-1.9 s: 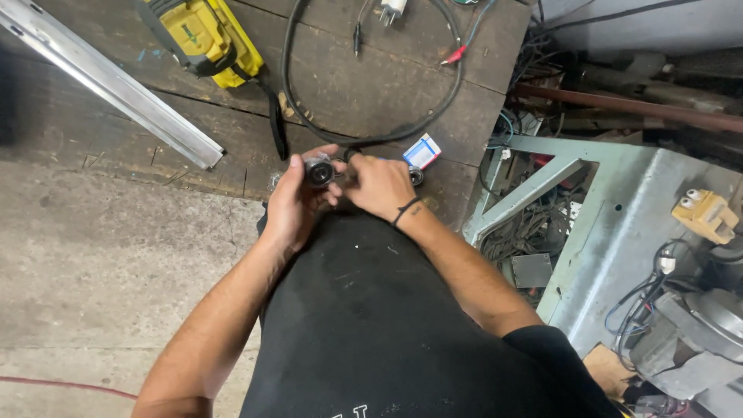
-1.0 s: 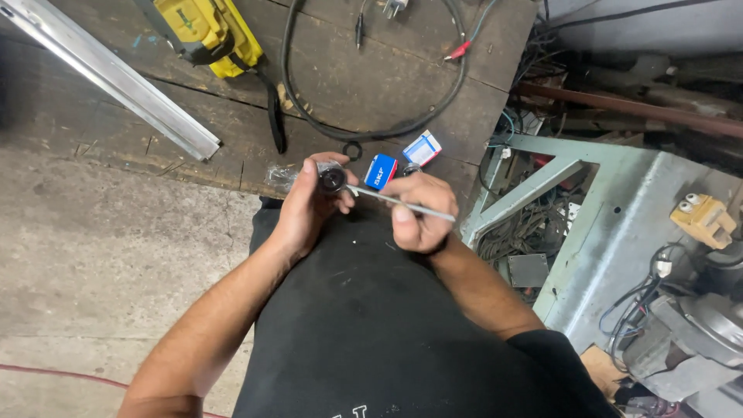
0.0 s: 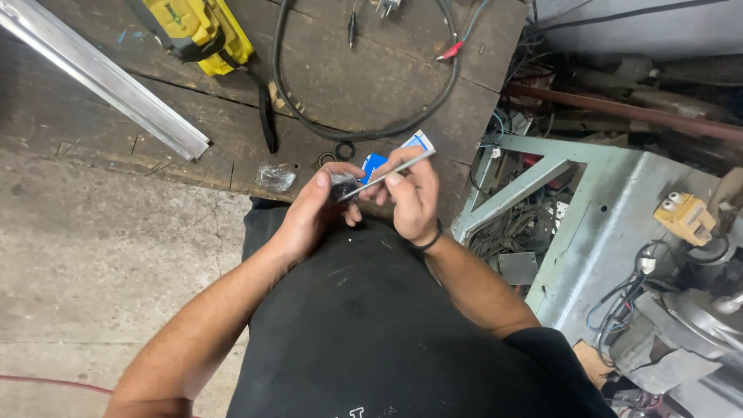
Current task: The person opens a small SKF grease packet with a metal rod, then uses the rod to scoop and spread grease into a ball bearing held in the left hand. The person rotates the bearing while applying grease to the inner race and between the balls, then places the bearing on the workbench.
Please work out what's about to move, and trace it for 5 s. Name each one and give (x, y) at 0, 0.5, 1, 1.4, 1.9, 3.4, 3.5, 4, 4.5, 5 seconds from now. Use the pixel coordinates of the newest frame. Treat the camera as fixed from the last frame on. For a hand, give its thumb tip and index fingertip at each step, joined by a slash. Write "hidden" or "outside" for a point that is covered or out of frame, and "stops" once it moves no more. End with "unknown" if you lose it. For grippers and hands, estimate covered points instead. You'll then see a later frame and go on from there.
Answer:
steel ball bearing: (341, 189) (344, 190) (342, 191) (345, 194) (340, 187) (346, 197) (348, 193) (358, 204) (354, 197) (354, 211)
thin metal rod: (387, 175) (392, 171) (375, 163) (372, 165) (361, 193) (357, 213) (358, 221) (392, 228) (393, 213) (399, 199)
clear plastic wrapper: (341, 185) (344, 185) (342, 190) (345, 195) (340, 188) (345, 198) (346, 195) (362, 205) (357, 198) (357, 214)
left hand: (322, 174)/(360, 172) (326, 175)/(362, 173) (328, 179)/(354, 175) (330, 178)/(350, 178) (325, 167)/(343, 165) (331, 174)/(351, 175) (332, 176)/(351, 175) (355, 213)/(344, 199) (352, 205)/(336, 206) (349, 214)/(336, 214)
right hand: (391, 173)/(388, 170) (396, 170)/(393, 165) (387, 155)/(380, 152) (378, 159)/(371, 157) (356, 197)/(350, 194) (343, 216)/(359, 206) (342, 216)/(363, 211) (368, 209)/(387, 216) (365, 218)/(370, 215) (367, 229)/(363, 210)

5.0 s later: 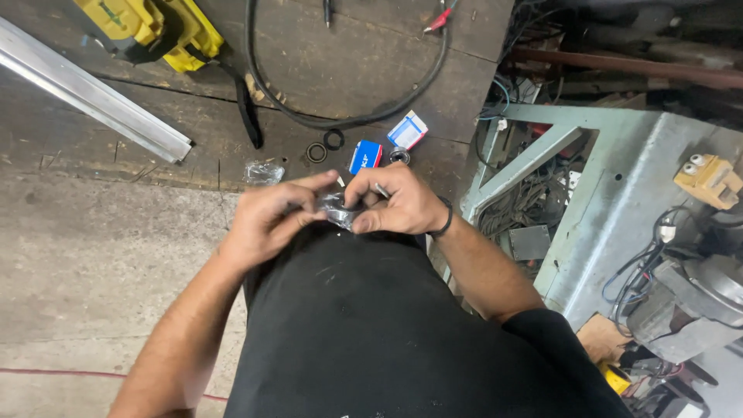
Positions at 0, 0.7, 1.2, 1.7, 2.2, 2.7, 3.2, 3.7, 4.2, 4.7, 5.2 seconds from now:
steel ball bearing: (333, 209) (321, 182) (312, 207) (323, 224) (312, 264) (309, 269) (310, 269) (317, 272) (323, 277) stops
thin metal rod: (382, 192) (362, 194) (432, 180) (393, 198) (357, 267) (354, 276) (351, 274) (354, 275) (359, 276) stops
clear plastic wrapper: (337, 211) (286, 96) stops
left hand: (327, 212)/(314, 213) (305, 180)/(335, 168) (281, 196)/(335, 193) (305, 232)/(346, 204) (321, 292)/(319, 240) (325, 298)/(310, 250) (326, 294)/(307, 248) (332, 294)/(318, 249) (333, 304)/(321, 264) (337, 304)/(332, 258) (337, 297)/(323, 260)
right hand: (349, 227)/(345, 205) (328, 201)/(322, 178) (486, 191)/(435, 188) (400, 214)/(400, 189) (363, 272)/(363, 257) (355, 281)/(362, 263) (350, 276)/(359, 261) (358, 276)/(365, 265) (355, 275)/(361, 269) (353, 276)/(362, 269) (364, 277)/(371, 267)

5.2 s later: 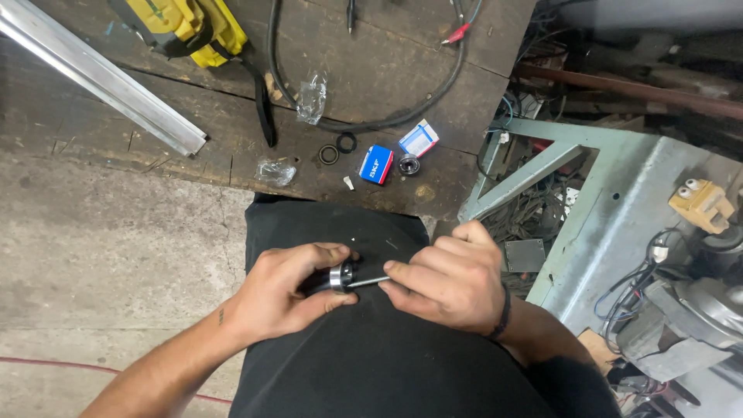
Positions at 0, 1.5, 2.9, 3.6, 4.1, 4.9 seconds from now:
thin metal rod: (382, 279) (382, 276) (378, 277) (373, 275) (371, 273) (389, 264)
left hand: (354, 297)/(343, 260) (356, 299)/(344, 259) (355, 299)/(342, 279) (352, 302)/(344, 274) (352, 302)/(347, 266) (360, 290)/(347, 248)
right hand: (384, 279)/(390, 270) (379, 275)/(384, 269) (373, 276)/(379, 271) (369, 275)/(376, 272) (366, 278)/(371, 272) (376, 283)/(374, 268)

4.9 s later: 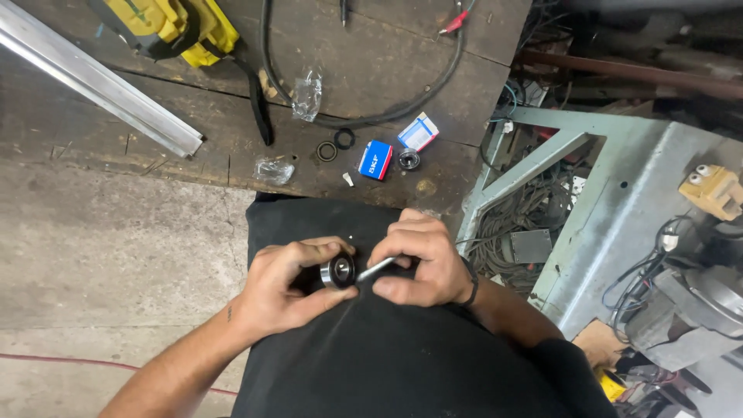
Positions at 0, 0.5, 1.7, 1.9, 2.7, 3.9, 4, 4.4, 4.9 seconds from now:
steel ball bearing: (338, 272) (315, 252) (319, 260) (313, 257) (316, 257) (334, 256) (326, 258) (334, 257) (333, 256)
thin metal rod: (383, 264) (368, 267) (358, 249) (367, 252) (364, 257) (369, 246) (377, 249) (377, 258) (371, 259)
left hand: (354, 291)/(340, 248) (338, 262)/(315, 232) (331, 266)/(309, 239) (330, 263)/(303, 237) (331, 263)/(311, 239) (335, 262)/(327, 237) (340, 264)/(325, 229) (342, 287)/(340, 224) (344, 287)/(337, 228)
right hand: (370, 283)/(369, 268) (380, 265)/(366, 257) (372, 249)/(359, 239) (380, 258)/(371, 244) (377, 257)/(369, 245) (381, 249)/(371, 236) (386, 252)/(378, 237) (386, 262)/(381, 250) (377, 259)/(372, 249)

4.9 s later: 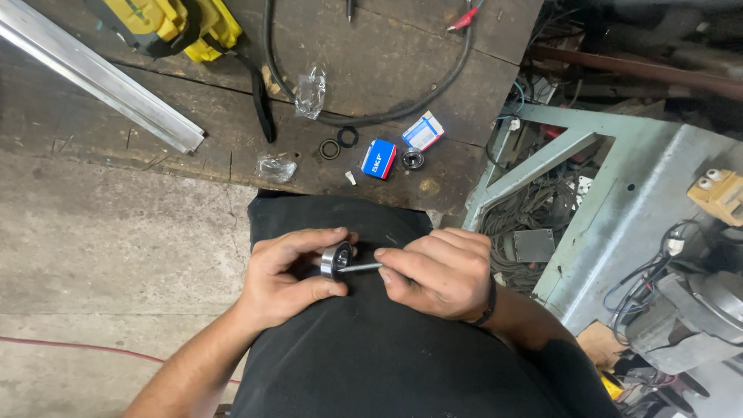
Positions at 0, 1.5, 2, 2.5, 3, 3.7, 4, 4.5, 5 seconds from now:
steel ball bearing: (337, 260) (350, 278) (337, 211) (346, 223) (354, 239) (349, 256) (348, 259) (348, 261) (349, 267)
thin metal rod: (375, 266) (373, 285) (392, 222) (380, 218) (389, 228) (386, 261) (385, 262) (386, 262) (384, 269)
left hand: (346, 292)/(341, 232) (360, 309)/(361, 256) (345, 232)/(341, 190) (343, 238)/(359, 201) (369, 262)/(370, 215) (366, 281)/(355, 233) (363, 285)/(351, 237) (366, 286)/(350, 239) (363, 287)/(346, 244)
right hand: (381, 267)/(376, 255) (375, 279)/(371, 279) (398, 224)/(380, 223) (356, 227)/(358, 217) (362, 236)/(363, 236) (387, 263)/(387, 252) (386, 266)/(389, 253) (387, 266)/(390, 253) (383, 270)/(390, 260)

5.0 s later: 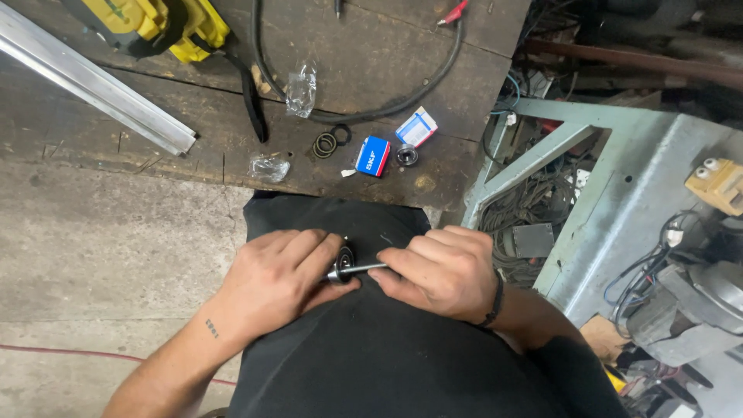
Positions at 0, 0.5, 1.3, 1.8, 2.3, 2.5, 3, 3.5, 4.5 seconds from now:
steel ball bearing: (341, 265) (346, 275) (356, 271) (331, 254) (322, 250) (322, 249) (325, 250) (325, 253) (323, 238)
left hand: (356, 285)/(339, 242) (361, 294)/(346, 251) (371, 291)/(362, 248) (355, 263)/(320, 239) (343, 241)/(303, 240) (344, 243)/(303, 240) (345, 244)/(303, 244) (346, 247)/(303, 246) (347, 248)/(333, 213)
right hand: (375, 267)/(383, 257) (367, 274)/(378, 266) (367, 270)/(373, 274) (378, 265)/(374, 257) (372, 260)/(365, 246) (371, 259)/(363, 243) (375, 262)/(370, 244) (373, 265)/(371, 248) (381, 262)/(369, 251)

